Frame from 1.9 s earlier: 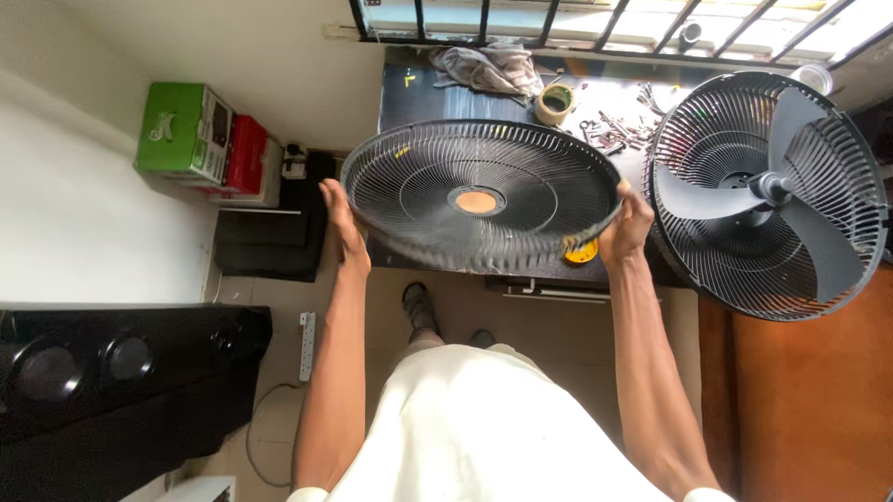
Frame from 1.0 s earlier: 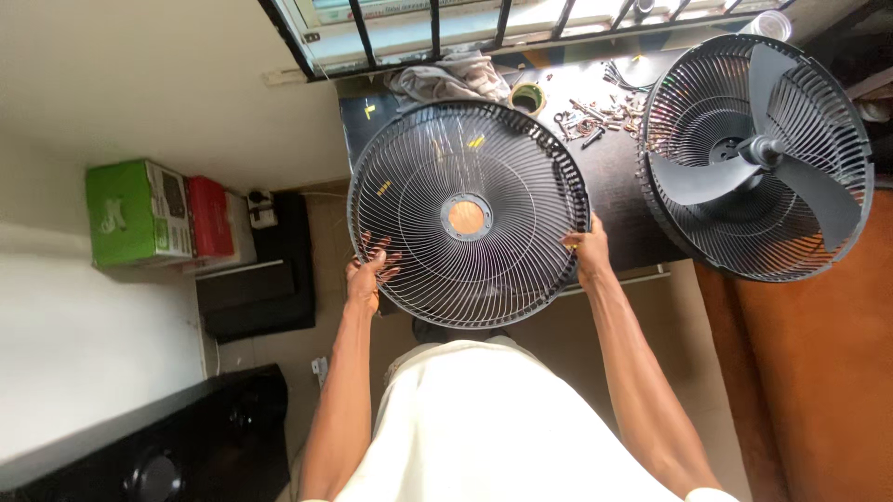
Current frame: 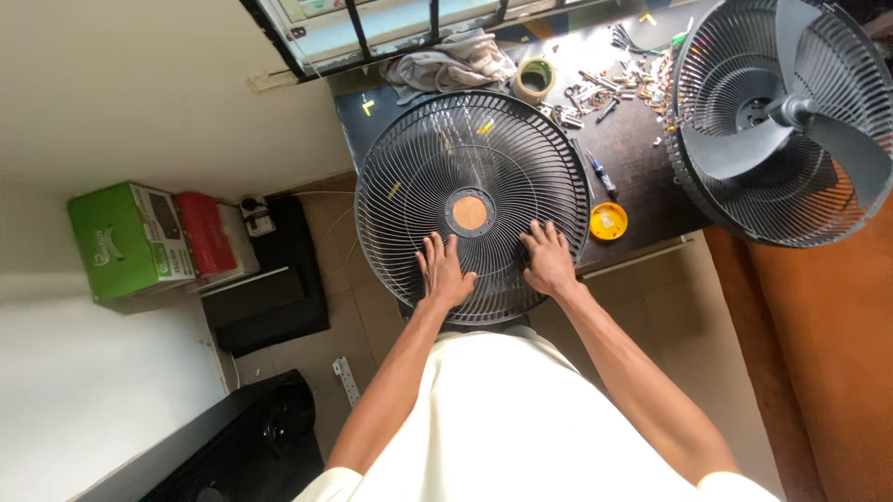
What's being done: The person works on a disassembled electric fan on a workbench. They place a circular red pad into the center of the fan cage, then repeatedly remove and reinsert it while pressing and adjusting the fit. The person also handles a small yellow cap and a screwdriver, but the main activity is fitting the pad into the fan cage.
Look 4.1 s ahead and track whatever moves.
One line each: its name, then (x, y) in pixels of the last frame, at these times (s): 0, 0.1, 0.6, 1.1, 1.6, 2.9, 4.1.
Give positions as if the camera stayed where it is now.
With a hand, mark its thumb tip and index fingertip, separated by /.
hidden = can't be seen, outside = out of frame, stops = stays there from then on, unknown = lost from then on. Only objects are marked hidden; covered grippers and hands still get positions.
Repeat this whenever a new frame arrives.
left hand: (471, 274)/(448, 234) (467, 274)/(441, 233) (459, 274)/(447, 231) (510, 244)/(497, 215) (530, 261)/(509, 221) stops
right hand: (532, 270)/(525, 234) (530, 276)/(524, 242) (525, 286)/(522, 259) (617, 227)/(620, 223) (610, 207)/(611, 197) (606, 202)/(608, 198) (604, 199)/(603, 197)

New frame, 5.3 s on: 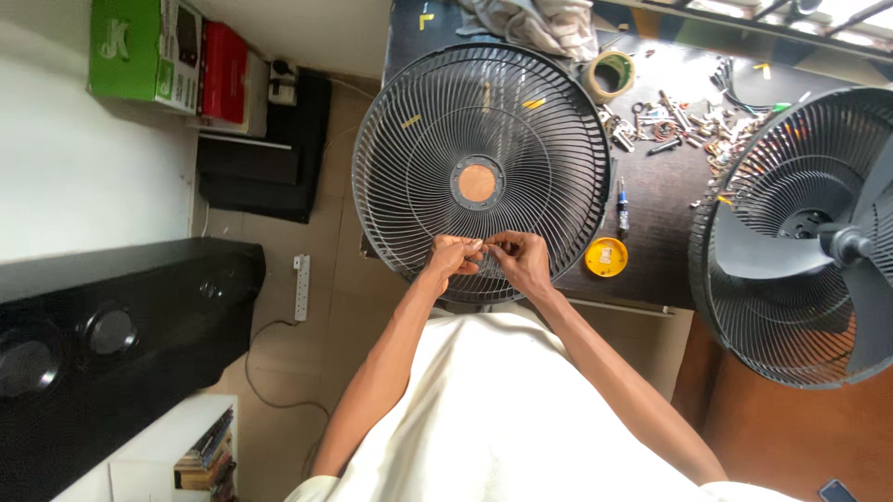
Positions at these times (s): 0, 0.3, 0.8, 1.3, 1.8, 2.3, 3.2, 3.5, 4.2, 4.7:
small blue and black screwdriver: (622, 211) (622, 211) (622, 211) (622, 211) (622, 211) (627, 210) (515, 232) (503, 215) (499, 209) (490, 206)
tiny metal screw: (486, 245) (472, 232) (483, 206) (478, 209) (476, 209) hidden hidden hidden hidden hidden
left hand: (477, 240)/(481, 247) (466, 231)/(472, 236) (460, 249)/(453, 214) (455, 263)/(453, 224) (456, 264)/(453, 225) (471, 265)/(449, 224) (482, 234)/(488, 239) (468, 233)/(468, 215) (461, 254)/(477, 207) (464, 255)/(474, 207)
right hand: (490, 247)/(488, 242) (476, 233)/(474, 227) (483, 209)/(483, 203) (479, 210)/(479, 206) (470, 204)/(483, 201) (634, 218)/(645, 216) (530, 231)/(528, 231) (511, 217)/(511, 211) (496, 213)/(497, 205) (480, 206)/(498, 205)

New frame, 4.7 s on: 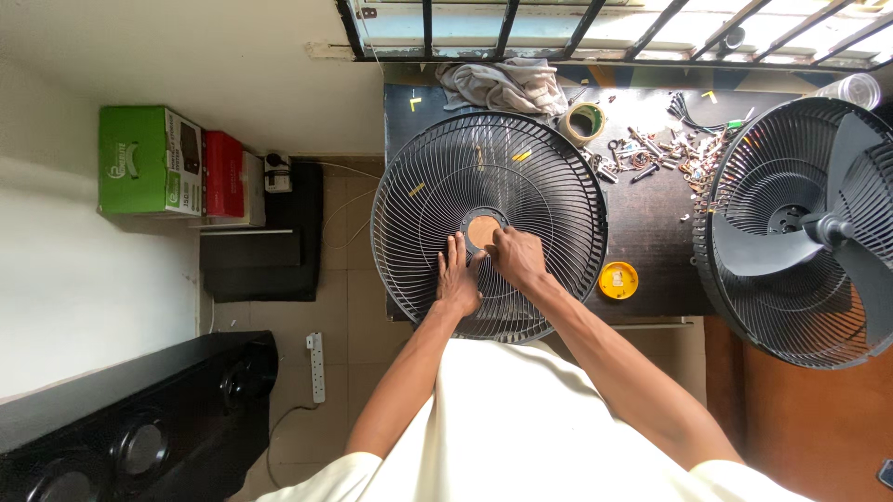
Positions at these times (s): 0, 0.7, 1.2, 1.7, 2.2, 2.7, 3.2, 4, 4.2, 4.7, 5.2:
left hand: (479, 296)/(480, 250) (474, 298)/(475, 247) (470, 301)/(464, 243) (464, 282)/(458, 246) (460, 289)/(458, 246) (460, 293)/(458, 246) (461, 291)/(459, 245) (459, 288)/(458, 244) (460, 287)/(459, 244) (461, 293)/(459, 244) (463, 297)/(458, 245)
right hand: (487, 248)/(503, 244) (486, 248)/(492, 224) (484, 247)/(489, 229) (488, 254)/(485, 228) (494, 252)/(483, 220) (480, 243)/(488, 238) (495, 252)/(482, 226) (492, 253)/(476, 215) (490, 254)/(478, 221) (483, 245)/(490, 230) (497, 254)/(481, 216)

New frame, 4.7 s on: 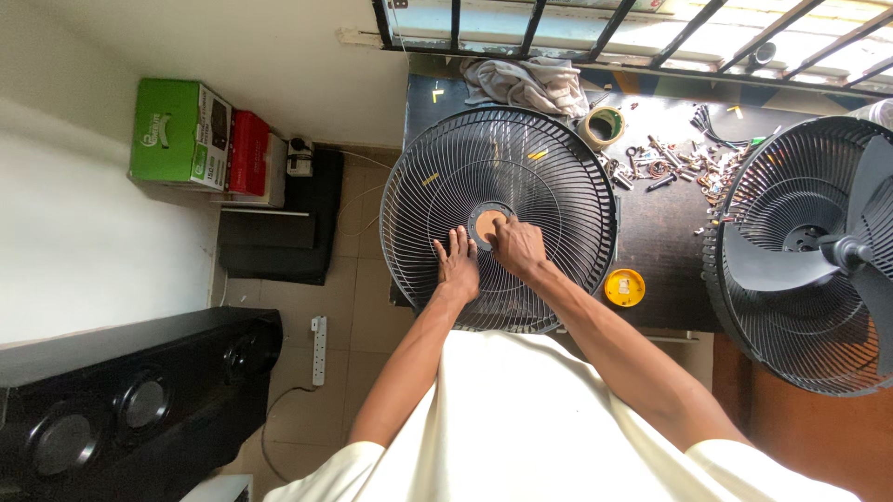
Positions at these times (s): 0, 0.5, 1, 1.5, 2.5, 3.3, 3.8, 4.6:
right hand: (491, 240)/(500, 226) (504, 250)/(492, 211) (494, 242)/(494, 221) (497, 243)/(489, 221) (507, 254)/(492, 225) (508, 257)/(488, 220) (494, 244)/(496, 215) (496, 234)/(504, 217)

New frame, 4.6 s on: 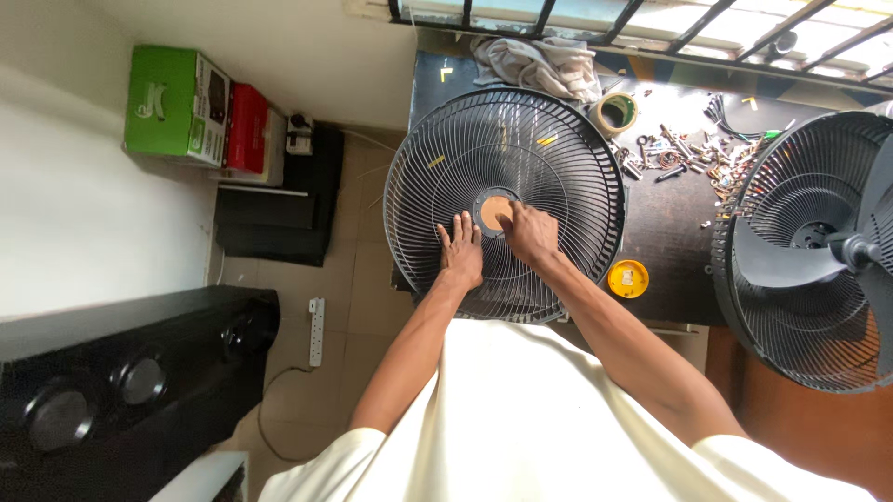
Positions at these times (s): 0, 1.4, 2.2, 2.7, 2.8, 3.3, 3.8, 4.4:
tiny metal screw: hidden hidden hidden hidden (621, 274) (516, 255) (500, 240) (504, 203)
left hand: (471, 273)/(474, 225) (514, 277)/(526, 247) (513, 277)/(520, 243) (524, 269)/(527, 249) (540, 264)/(540, 257) (510, 251)/(516, 264) (491, 242)/(493, 246) (476, 282)/(477, 237)
right hand: (504, 219)/(513, 203) (654, 268)/(656, 270) (636, 297)/(640, 295) (633, 283)/(636, 285) (621, 275)/(621, 276) (524, 255)/(522, 253) (507, 238)/(505, 234) (506, 203)/(507, 201)

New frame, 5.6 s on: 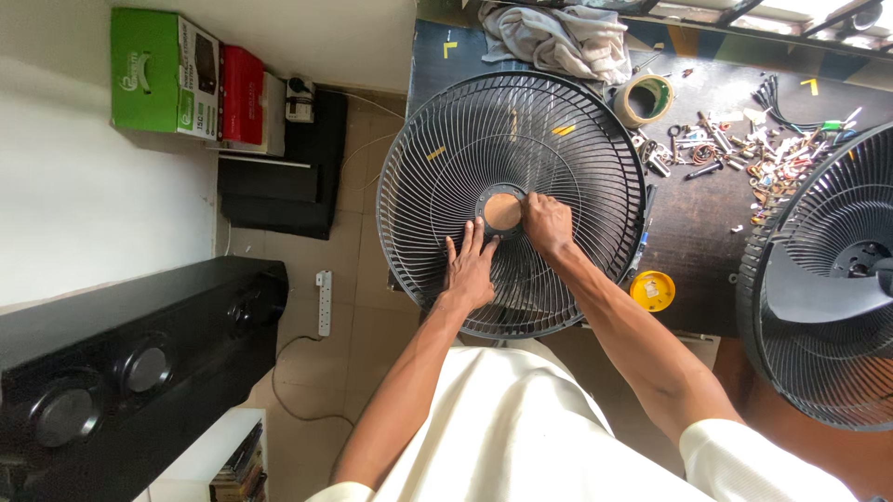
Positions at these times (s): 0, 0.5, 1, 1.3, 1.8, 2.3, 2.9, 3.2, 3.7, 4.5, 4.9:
small blue and black screwdriver: (639, 250) (639, 250) (643, 254) (622, 257) (553, 248) (547, 206) (542, 207) (538, 208) (528, 207) stops
left hand: (484, 286)/(494, 237) (481, 286)/(494, 236) (512, 289)/(511, 245) (574, 262)/(562, 247) (528, 250)/(532, 252) (525, 236)/(521, 205) (530, 245)/(523, 206) (530, 245)/(522, 204) (530, 244)/(519, 207) (528, 249)/(517, 207) (527, 251)/(515, 208)
right hand: (526, 206)/(534, 205) (575, 200)/(581, 203) (649, 265)/(661, 256) (651, 275)/(641, 265) (567, 247)/(568, 244) (551, 209)/(554, 200) (546, 211)/(545, 200) (532, 207)/(543, 202) (527, 214)/(525, 172) (530, 205)/(530, 168) (532, 212)/(530, 166)

